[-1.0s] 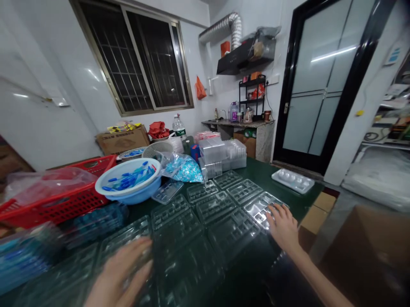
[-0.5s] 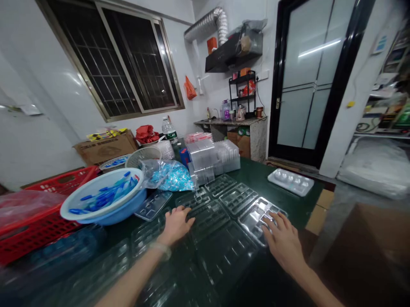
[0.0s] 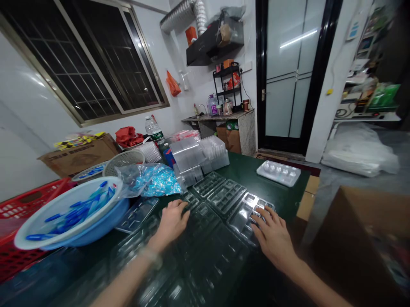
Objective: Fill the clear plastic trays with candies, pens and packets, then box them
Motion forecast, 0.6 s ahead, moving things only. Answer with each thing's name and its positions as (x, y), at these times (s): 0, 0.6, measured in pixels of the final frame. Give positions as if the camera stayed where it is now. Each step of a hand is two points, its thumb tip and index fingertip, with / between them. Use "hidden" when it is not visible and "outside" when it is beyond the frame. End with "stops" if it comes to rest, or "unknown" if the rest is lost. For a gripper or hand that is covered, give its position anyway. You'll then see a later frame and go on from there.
left hand: (189, 210)/(188, 204) (217, 202)/(216, 201)

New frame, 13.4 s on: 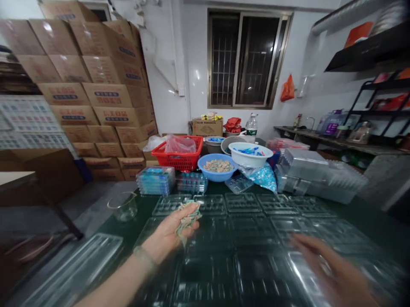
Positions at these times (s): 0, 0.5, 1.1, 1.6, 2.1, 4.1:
handful of small green-and-beige packets: (188, 219) (168, 265) (159, 272) (157, 275) (148, 272) (112, 288)
small green-and-beige packet: hidden hidden hidden (170, 248) (162, 252) (182, 201)
left hand: (197, 204)/(196, 207) (185, 259)/(180, 260) (175, 267)/(174, 267) (174, 268)/(173, 267) (162, 257)/(161, 265) (128, 266)/(129, 271)
right hand: (280, 249)/(277, 239) (180, 257)/(184, 263) (171, 252)/(172, 255) (176, 244)/(175, 248) (166, 247)/(167, 249) (183, 200)/(186, 200)

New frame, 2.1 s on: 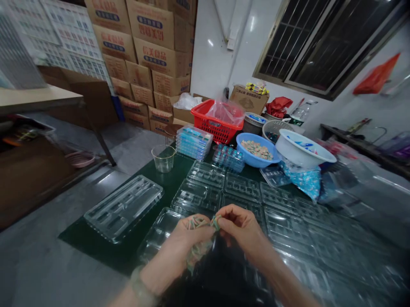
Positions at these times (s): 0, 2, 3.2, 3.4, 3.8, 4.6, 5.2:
handful of small green-and-beige packets: (198, 235) (165, 237) (179, 230) (178, 224) (176, 224) (180, 239) (177, 228)
small green-and-beige packet: (216, 223) (216, 171) stops
small green-and-beige packet: hidden hidden (200, 207) (222, 169) (219, 171) stops
small green-and-beige packet: hidden hidden hidden hidden hidden (188, 214) (218, 170)
left hand: (214, 227)/(210, 233) (180, 223)/(178, 226) (195, 221)/(192, 226) (193, 220)/(190, 224) (191, 219)/(188, 224) (201, 228)/(194, 232) (194, 222)/(191, 227)
right hand: (219, 220)/(217, 221) (217, 170)/(218, 171) (205, 198)/(205, 203) (222, 167)/(223, 171) (219, 171)/(220, 173) (194, 215)/(197, 219) (220, 169)/(221, 173)

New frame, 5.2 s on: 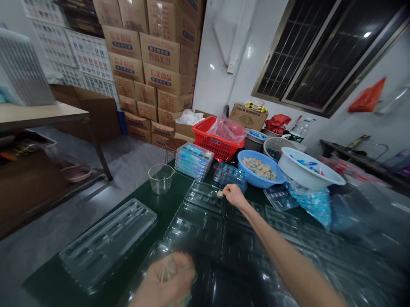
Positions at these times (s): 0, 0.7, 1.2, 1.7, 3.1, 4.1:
handful of small green-and-beige packets: (170, 275) (170, 285) outside outside outside outside
small green-and-beige packet: (220, 193) (219, 193) (221, 201) stops
small green-and-beige packet: hidden hidden hidden (185, 274) (193, 261) (191, 289)
left hand: (192, 267)/(188, 273) (194, 267)/(188, 274) (199, 299)/(196, 299) (199, 300)/(193, 289) (195, 281)/(189, 283) (155, 286)/(157, 288)
right hand: (223, 191)/(224, 195) (222, 192)/(222, 195) (171, 298)/(182, 291) (187, 279)/(185, 289) (195, 257)/(199, 263) (198, 297)/(193, 283)

